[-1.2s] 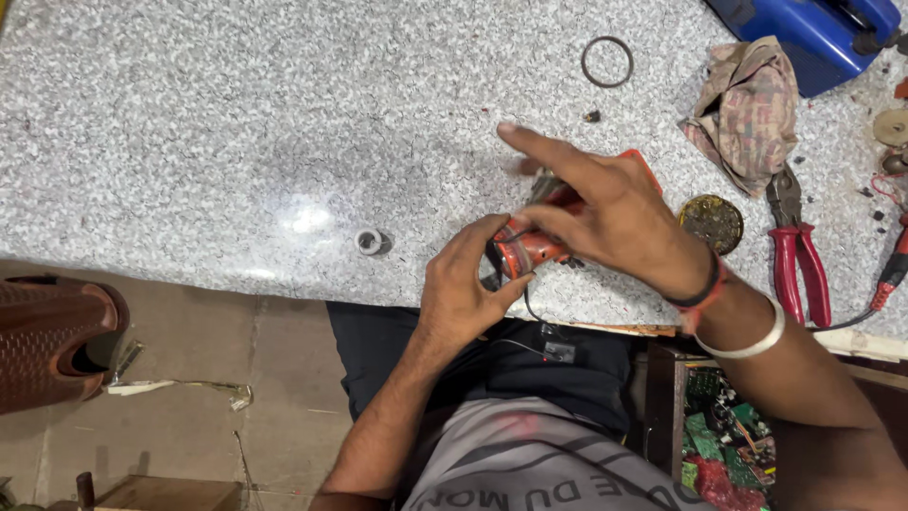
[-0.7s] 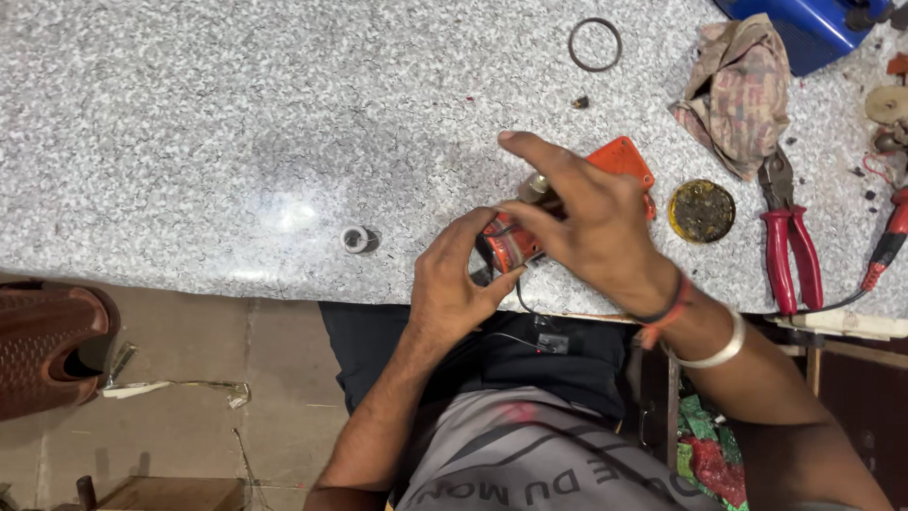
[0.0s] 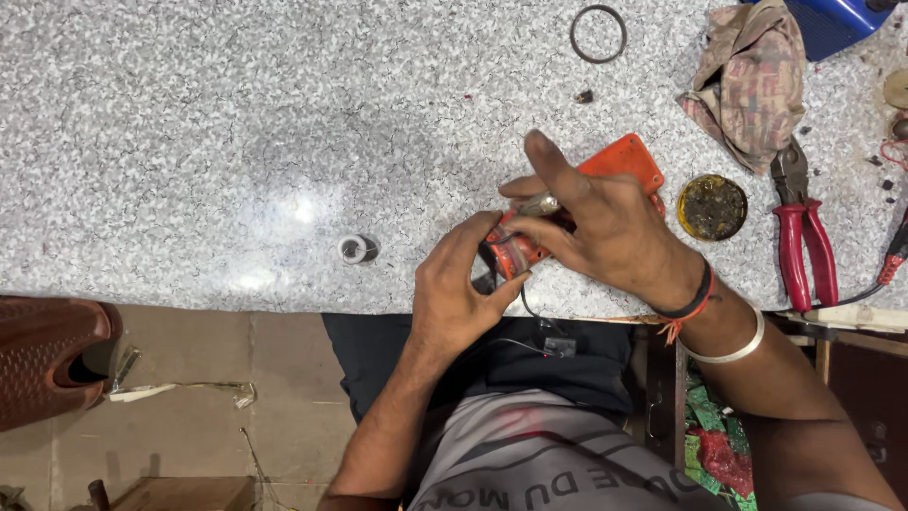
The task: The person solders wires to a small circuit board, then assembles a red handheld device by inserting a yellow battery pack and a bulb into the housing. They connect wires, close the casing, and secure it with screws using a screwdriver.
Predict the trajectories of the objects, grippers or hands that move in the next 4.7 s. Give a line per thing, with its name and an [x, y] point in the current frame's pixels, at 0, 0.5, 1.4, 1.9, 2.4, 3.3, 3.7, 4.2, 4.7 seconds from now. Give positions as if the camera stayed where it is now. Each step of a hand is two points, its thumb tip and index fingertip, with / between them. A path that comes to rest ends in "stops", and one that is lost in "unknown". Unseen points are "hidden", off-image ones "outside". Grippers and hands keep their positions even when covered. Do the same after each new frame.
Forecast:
red handheld device housing: [575, 203] [558, 201] [574, 170] [575, 179] [585, 169] stops
green-handled screwdriver: [536, 207] [547, 165] [641, 268] [645, 273] [625, 271] stops
left hand: [527, 278]/[495, 214] [523, 272]/[492, 209] [554, 273]/[551, 245] [580, 277]/[536, 202] [588, 260]/[541, 181] [584, 259]/[537, 178] [588, 257]/[539, 179] [585, 260]/[538, 180] [586, 264]/[540, 182]
right hand: [510, 234]/[519, 137] [510, 223]/[491, 145] [631, 275]/[644, 253] [639, 283]/[647, 263] [627, 283]/[641, 267] [615, 282]/[634, 258] [615, 280]/[630, 255] [614, 276]/[636, 250] [607, 290]/[634, 253]

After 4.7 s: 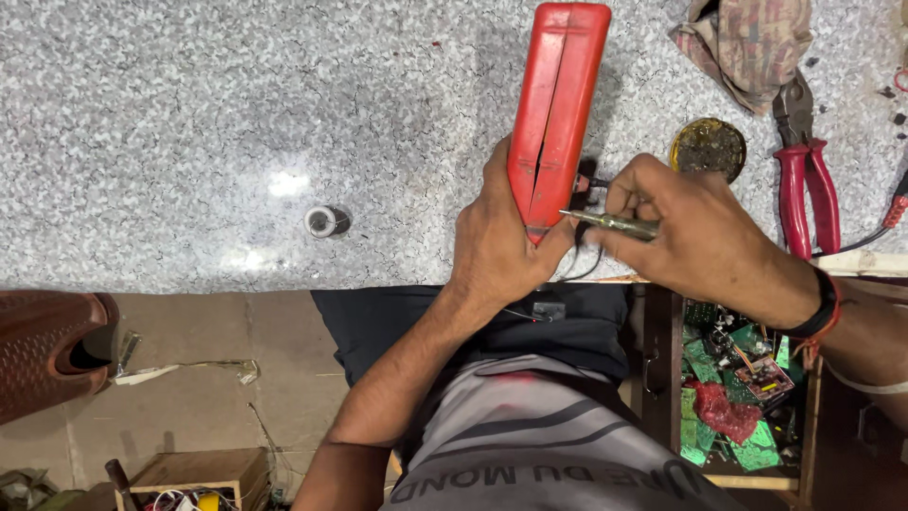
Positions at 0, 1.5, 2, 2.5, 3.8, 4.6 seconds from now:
red handheld device housing: [559, 116] [464, 154] [469, 163] [460, 167] [505, 166] [530, 152]
green-handled screwdriver: [617, 223] hidden hidden outside [629, 141] [633, 125]
left hand: [569, 220]/[516, 132] [428, 230]/[401, 193] [482, 116]/[426, 50] [467, 84]/[432, 61] [321, 92]/[420, 25] [417, 21]/[510, 29]

